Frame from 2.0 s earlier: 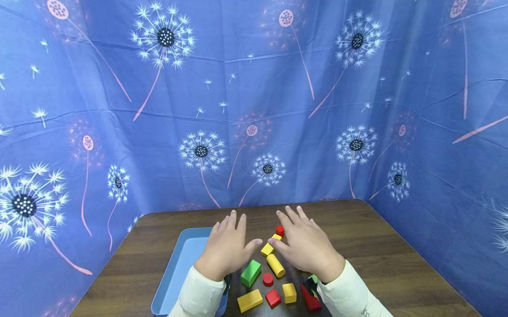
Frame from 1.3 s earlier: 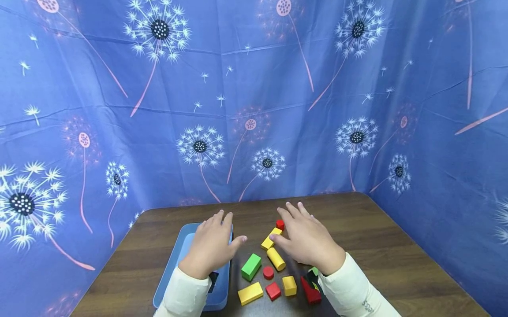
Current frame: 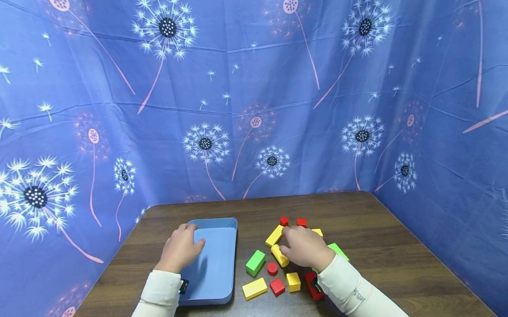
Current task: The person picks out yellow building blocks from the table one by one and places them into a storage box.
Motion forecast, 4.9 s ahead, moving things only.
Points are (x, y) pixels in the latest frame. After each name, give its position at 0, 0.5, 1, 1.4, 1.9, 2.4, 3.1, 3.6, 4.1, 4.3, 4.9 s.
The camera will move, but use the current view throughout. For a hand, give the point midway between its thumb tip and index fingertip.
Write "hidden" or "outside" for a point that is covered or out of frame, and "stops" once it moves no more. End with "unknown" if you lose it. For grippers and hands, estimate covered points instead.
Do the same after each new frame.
yellow cylinder block: (280, 255) (280, 255) (277, 253) (276, 253) (275, 252) (273, 250) (259, 244) (248, 245) (239, 246) (237, 247) (227, 250)
left hand: (203, 236) (201, 239) (200, 241) (199, 242) stops
right hand: (288, 247) (286, 250) (285, 256) (285, 259) (287, 261) (284, 257) (271, 252) (259, 252) (251, 253) (248, 254) (238, 258)

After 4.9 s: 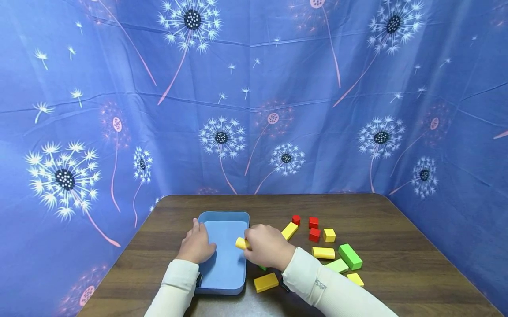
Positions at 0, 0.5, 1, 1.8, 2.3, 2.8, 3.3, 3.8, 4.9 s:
yellow cylinder block: (242, 244) (235, 247) (233, 258) (226, 259) (224, 259) (226, 257) (226, 263) (230, 265) (235, 266)
right hand: (253, 253) (246, 255) (242, 258) (230, 261) (225, 257) (226, 252) (229, 254) (230, 252) (256, 240)

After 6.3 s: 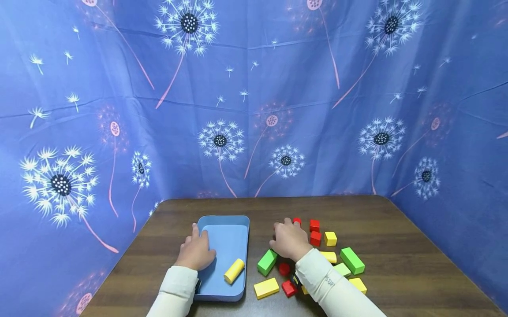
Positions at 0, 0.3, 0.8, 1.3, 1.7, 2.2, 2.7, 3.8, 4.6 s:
long flat yellow block: hidden hidden hidden hidden hidden hidden (275, 230) (261, 230) (254, 233)
right hand: (278, 240) (278, 243) (281, 248) (282, 249) (282, 244) (286, 238) (283, 235) (270, 235) (259, 241)

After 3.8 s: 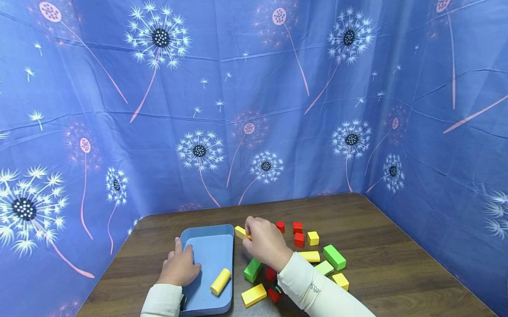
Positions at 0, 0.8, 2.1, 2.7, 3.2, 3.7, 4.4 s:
long flat yellow block: (243, 234) (235, 238) (217, 255) (214, 261) (214, 261) (213, 264) (215, 267)
right hand: (253, 239) (242, 246) (230, 265) (227, 271) stops

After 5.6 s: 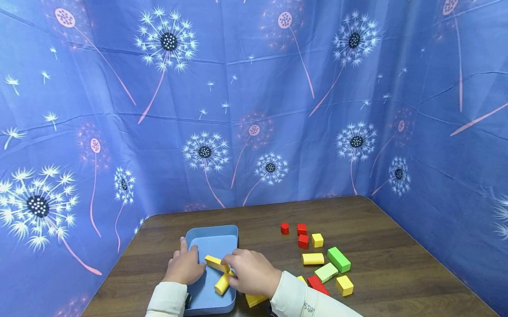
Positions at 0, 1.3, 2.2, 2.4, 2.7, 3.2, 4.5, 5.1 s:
right hand: (229, 276) (229, 284) (232, 280) (234, 278) (242, 275) (252, 272) (285, 258) (302, 260)

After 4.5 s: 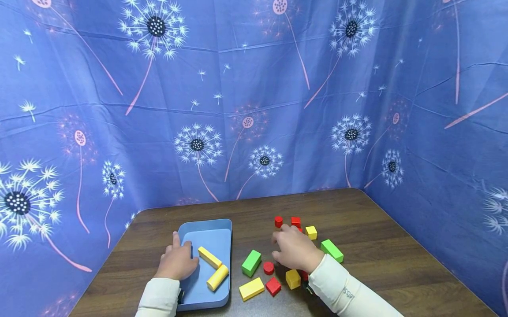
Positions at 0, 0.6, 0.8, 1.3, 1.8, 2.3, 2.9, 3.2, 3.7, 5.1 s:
yellow cylinder block: hidden hidden hidden hidden hidden hidden (283, 243) (281, 244) (274, 241) (267, 242)
right hand: (278, 252) (295, 254) (298, 254) (302, 254) (299, 254) (297, 252) (290, 251) (286, 249) (279, 246) (266, 250)

